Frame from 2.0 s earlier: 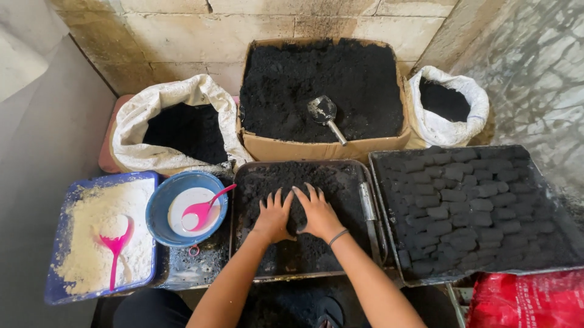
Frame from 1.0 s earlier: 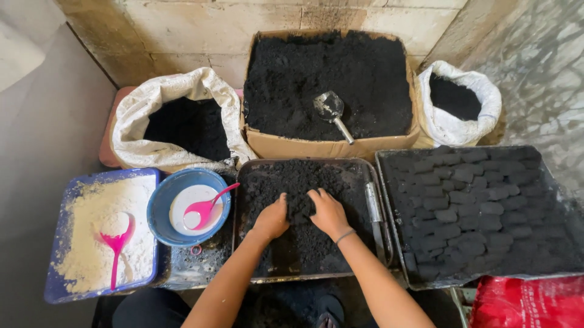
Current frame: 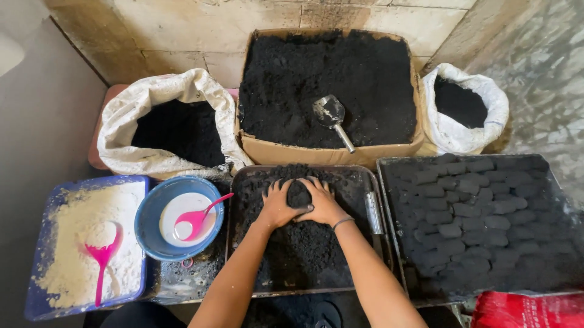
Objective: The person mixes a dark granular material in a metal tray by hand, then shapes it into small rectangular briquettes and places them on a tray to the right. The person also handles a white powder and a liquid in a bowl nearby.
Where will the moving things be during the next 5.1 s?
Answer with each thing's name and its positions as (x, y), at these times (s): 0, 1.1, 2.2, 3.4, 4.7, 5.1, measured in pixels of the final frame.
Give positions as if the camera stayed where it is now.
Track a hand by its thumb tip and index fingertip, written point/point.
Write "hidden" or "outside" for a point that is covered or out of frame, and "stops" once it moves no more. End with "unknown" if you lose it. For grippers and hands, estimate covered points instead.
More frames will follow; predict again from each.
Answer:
damp black charcoal mixture: (301, 200) (300, 218) (297, 210) (296, 218) (299, 221) (298, 222)
left hand: (313, 210)/(295, 180) (292, 225)/(288, 202) (293, 180)/(292, 173) (287, 238)/(290, 200) (277, 213)/(278, 202) (272, 219)/(273, 202)
right hand: (294, 221)/(298, 179) (310, 228)/(309, 200) (299, 181)/(297, 170) (302, 237)/(298, 197) (320, 213)/(312, 202) (317, 221)/(314, 202)

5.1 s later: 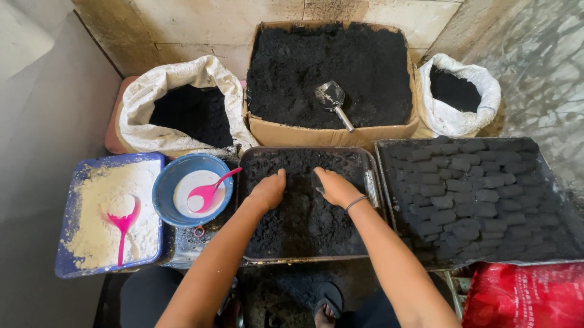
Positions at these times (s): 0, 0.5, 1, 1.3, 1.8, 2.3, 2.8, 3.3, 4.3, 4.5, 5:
left hand: (277, 191)/(278, 176) (286, 197)/(293, 175) (269, 253)/(271, 197) (284, 247)/(277, 189) (282, 223)/(292, 180) (288, 210)/(293, 183) (281, 195)/(291, 176) (284, 189)/(287, 173) (298, 188)/(297, 171) (285, 192)/(289, 170) (291, 193)/(294, 175)
right hand: (318, 190)/(316, 174) (321, 196)/(303, 177) (343, 251)/(334, 200) (326, 233)/(326, 185) (321, 221)/(302, 182) (314, 209)/(309, 190) (316, 190)/(322, 189) (323, 188)/(316, 176) (314, 193)/(311, 171) (322, 196)/(311, 171) (317, 191)/(310, 172)

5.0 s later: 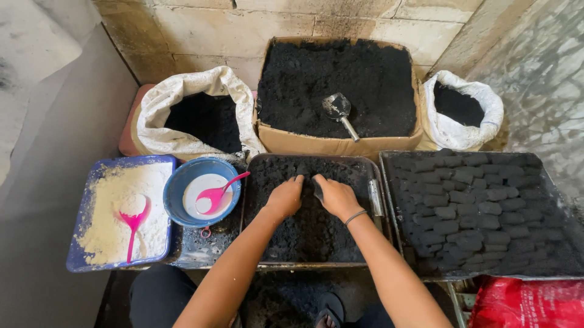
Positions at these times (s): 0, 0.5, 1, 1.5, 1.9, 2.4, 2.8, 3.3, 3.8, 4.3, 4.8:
left hand: (297, 198)/(300, 181) (294, 246)/(296, 199) (298, 241)/(298, 193) (299, 230)/(296, 194) (295, 227)/(296, 199) (287, 195)/(295, 181) (290, 187)/(294, 176) (288, 197)/(291, 175) (300, 196)/(295, 171) (299, 188)/(299, 178) (291, 195)/(290, 178)
right hand: (322, 196)/(316, 178) (315, 227)/(313, 197) (308, 237)/(305, 191) (307, 226)/(304, 190) (314, 221)/(304, 194) (319, 199)/(312, 183) (323, 190)/(315, 177) (327, 195)/(320, 175) (328, 198)/(317, 176) (327, 190)/(322, 180) (333, 200)/(323, 181)

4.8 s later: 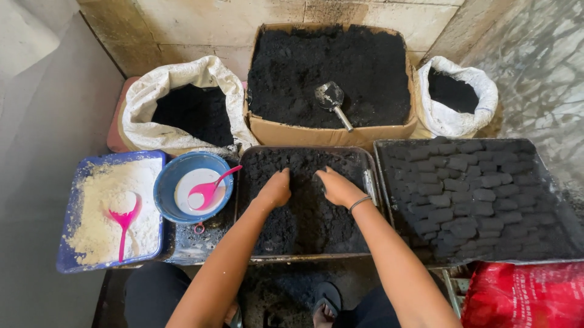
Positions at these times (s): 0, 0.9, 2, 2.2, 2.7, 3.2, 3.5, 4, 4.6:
left hand: (286, 189)/(284, 171) (292, 179)/(292, 162) (301, 235)/(281, 187) (300, 226)/(285, 179) (298, 216)/(285, 184) (288, 208)/(287, 187) (276, 200)/(282, 186) (290, 182)/(281, 172) (285, 185)/(283, 168)
right hand: (328, 193)/(318, 174) (324, 181)/(313, 165) (307, 234)/(320, 186) (306, 226)/(314, 175) (313, 214)/(312, 179) (318, 208)/(315, 185) (324, 194)/(317, 180) (322, 183)/(321, 167) (323, 181)/(320, 172)

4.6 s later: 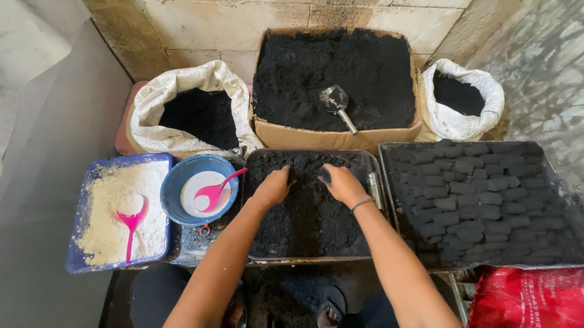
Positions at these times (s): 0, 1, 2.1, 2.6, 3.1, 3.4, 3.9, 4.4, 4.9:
left hand: (289, 186)/(287, 169) (290, 183)/(292, 174) (302, 201)/(296, 174) (284, 250)/(273, 195) (298, 234)/(283, 182) (299, 230)/(290, 180) (300, 221)/(293, 184) (295, 207)/(296, 184) (285, 194)/(293, 178)
right hand: (327, 182)/(324, 173) (325, 186)/(322, 172) (324, 198)/(319, 172) (331, 247)/(336, 195) (328, 236)/(333, 186) (324, 231)/(328, 181) (322, 222)/(321, 185) (324, 212)/(323, 193) (329, 197)/(328, 191)

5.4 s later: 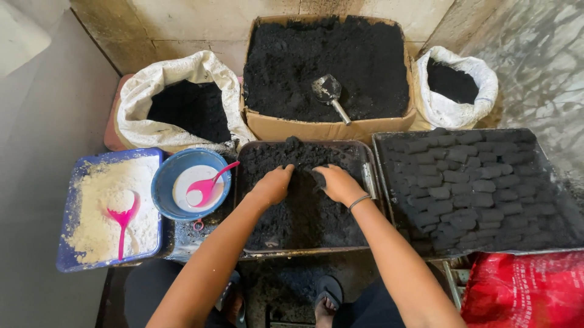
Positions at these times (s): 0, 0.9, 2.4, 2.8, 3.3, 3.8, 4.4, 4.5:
left hand: (282, 192)/(289, 168) (291, 212)/(269, 177) (291, 223)/(282, 200) (280, 219)/(282, 196) (280, 236)/(264, 188) (307, 219)/(283, 173) (307, 211)/(283, 172) (298, 195)/(278, 168)
right hand: (322, 186)/(316, 169) (294, 153)/(298, 138) (311, 174)/(301, 160) (303, 182)/(299, 160) (312, 232)/(331, 185) (311, 222)/(323, 173) (318, 211)/(326, 173) (325, 195)/(335, 172)

